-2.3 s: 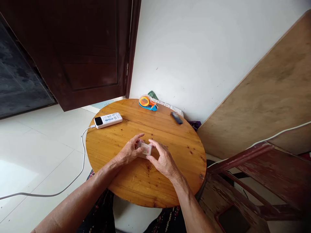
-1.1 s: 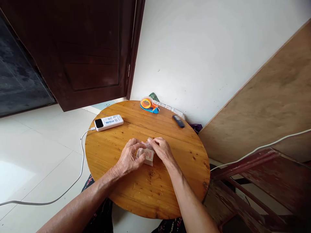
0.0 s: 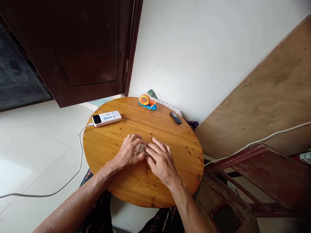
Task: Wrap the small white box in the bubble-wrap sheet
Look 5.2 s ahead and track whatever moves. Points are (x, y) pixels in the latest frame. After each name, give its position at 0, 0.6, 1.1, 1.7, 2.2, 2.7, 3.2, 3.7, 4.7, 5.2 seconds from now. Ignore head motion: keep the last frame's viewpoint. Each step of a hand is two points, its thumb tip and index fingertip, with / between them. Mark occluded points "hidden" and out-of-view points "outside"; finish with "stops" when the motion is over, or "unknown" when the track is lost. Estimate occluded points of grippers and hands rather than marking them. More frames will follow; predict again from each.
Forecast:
bubble-wrap sheet: (142, 150) (144, 150) (145, 149) (144, 151) (144, 150) (144, 150) (143, 149) (144, 149) (145, 153) (144, 156)
small white box: (142, 150) (144, 152) (146, 150) (144, 151) (144, 151) (143, 150) (141, 148) (142, 150) (139, 161) (140, 164)
left hand: (142, 152)/(144, 145) (139, 152)/(144, 148) (140, 150)/(142, 148) (142, 150)/(144, 148) (139, 149)/(141, 146) (138, 146)/(140, 145) (139, 149)/(141, 147) (141, 153)/(140, 132) (144, 146)/(145, 137) (142, 140)/(145, 132)
right hand: (149, 154)/(142, 148) (150, 155)/(144, 150) (149, 156)/(151, 137) (151, 154)/(144, 145) (148, 155)/(145, 149) (152, 151)/(148, 149) (148, 148)/(145, 151) (152, 135)/(150, 137) (158, 123)/(157, 123) (151, 135)/(152, 141)

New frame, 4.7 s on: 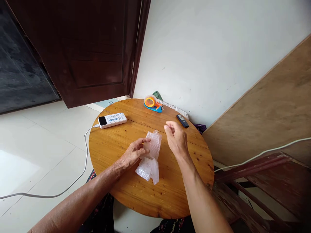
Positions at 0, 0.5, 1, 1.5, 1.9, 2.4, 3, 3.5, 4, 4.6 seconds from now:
bubble-wrap sheet: (150, 157) (149, 161) (153, 153) (152, 153) (150, 149) (151, 149) (150, 160) (147, 158) stops
small white box: (145, 168) (147, 172) (155, 166) (155, 166) (155, 166) (155, 166) (151, 160) (185, 154) stops
left hand: (149, 150)/(150, 141) (147, 143)/(151, 136) (144, 143)/(143, 133) (143, 146)/(143, 142) (138, 134)/(134, 136) (140, 142)/(139, 132) (139, 164)/(144, 152) (144, 182)/(146, 151) (146, 178)/(150, 150) (149, 189)/(154, 166)
right hand: (164, 126)/(163, 126) (157, 138)/(157, 144) (168, 137)/(166, 142) (165, 138)/(161, 140) (172, 136)/(169, 140) (169, 136)/(163, 135) (158, 167)/(155, 160) (184, 156)/(185, 145) (154, 152)/(147, 145) (154, 150)/(151, 142)

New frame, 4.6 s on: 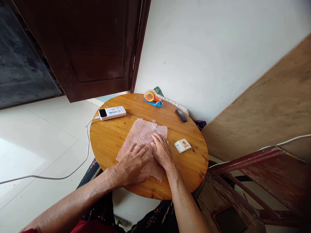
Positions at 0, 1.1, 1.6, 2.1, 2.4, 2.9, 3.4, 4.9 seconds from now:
bubble-wrap sheet: (144, 146) (144, 146) (144, 146) (144, 146) (145, 148) (152, 140) (149, 137) (146, 137)
small white box: (183, 146) (150, 142) (148, 144) (147, 144) (147, 144) hidden hidden hidden
left hand: (146, 176)/(152, 156) (138, 159)/(140, 160) (138, 159)/(139, 161) (133, 171)/(140, 162) (131, 165)/(138, 164) (143, 139)/(145, 141) (147, 141)/(146, 139) (139, 139)/(142, 134)
right hand: (153, 142)/(149, 135) (153, 147)/(153, 135) (150, 150)/(150, 137) (154, 149)/(155, 136) (160, 145)/(157, 138) (169, 147)/(163, 134) (157, 145)/(157, 144) (148, 152)/(143, 146)

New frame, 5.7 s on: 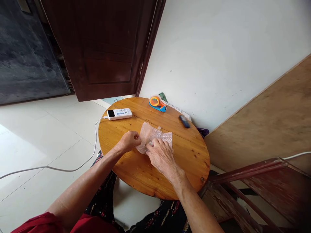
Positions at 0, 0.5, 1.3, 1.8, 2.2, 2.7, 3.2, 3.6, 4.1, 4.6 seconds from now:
bubble-wrap sheet: (153, 138) (159, 140) (160, 144) (159, 139) (158, 141) (159, 138) (158, 144) stops
left hand: (138, 142)/(138, 143) (150, 150)/(153, 152) (154, 150)/(155, 148) (156, 151)/(156, 149) (155, 152)/(159, 141) (155, 150)/(157, 145) (155, 153)/(159, 140) (156, 154)/(161, 136) (155, 154)/(164, 143) (155, 152)/(160, 150)
right hand: (148, 151)/(148, 148) (161, 153)/(160, 138) (165, 149)/(170, 142) (159, 144)/(159, 140) (162, 151)/(159, 140) (158, 156)/(156, 137) (172, 136)/(165, 123) (167, 132)/(164, 124) (161, 134)/(157, 128) (160, 135)/(163, 138)

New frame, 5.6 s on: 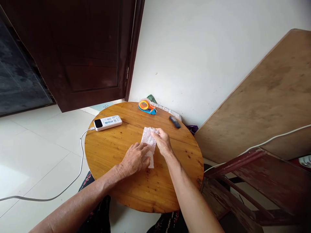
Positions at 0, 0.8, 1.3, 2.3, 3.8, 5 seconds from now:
bubble-wrap sheet: (149, 144) (147, 159) (148, 160) (144, 150) stops
left hand: (147, 157)/(150, 151) (146, 157)/(147, 150) (145, 163)/(147, 153) (144, 151)/(142, 135) (142, 147)/(144, 137) (142, 145)/(143, 133)
right hand: (152, 132)/(153, 133) (151, 164)/(149, 165) (150, 164)/(148, 163) (146, 147)/(146, 137) (148, 155)/(143, 144) (148, 152)/(148, 139)

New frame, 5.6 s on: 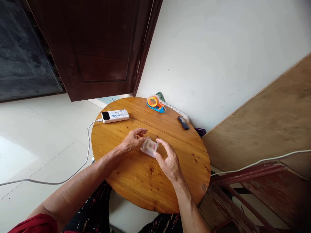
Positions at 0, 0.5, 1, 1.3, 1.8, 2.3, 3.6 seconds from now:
small white box: (150, 148) (150, 148) (150, 148) (149, 147) (152, 149) (152, 154) (151, 158)
left hand: (145, 139)/(147, 131) (146, 144)/(151, 131) (145, 141)/(147, 131) (147, 144)/(149, 133) (149, 147)/(149, 132) (151, 150)/(153, 129) (146, 135)/(146, 129)
right hand: (156, 151)/(157, 140) (152, 151)/(153, 140) (157, 148)/(153, 144) (154, 146)/(149, 146) (160, 138)/(158, 140) (165, 127)/(162, 129) (167, 138)/(166, 137)

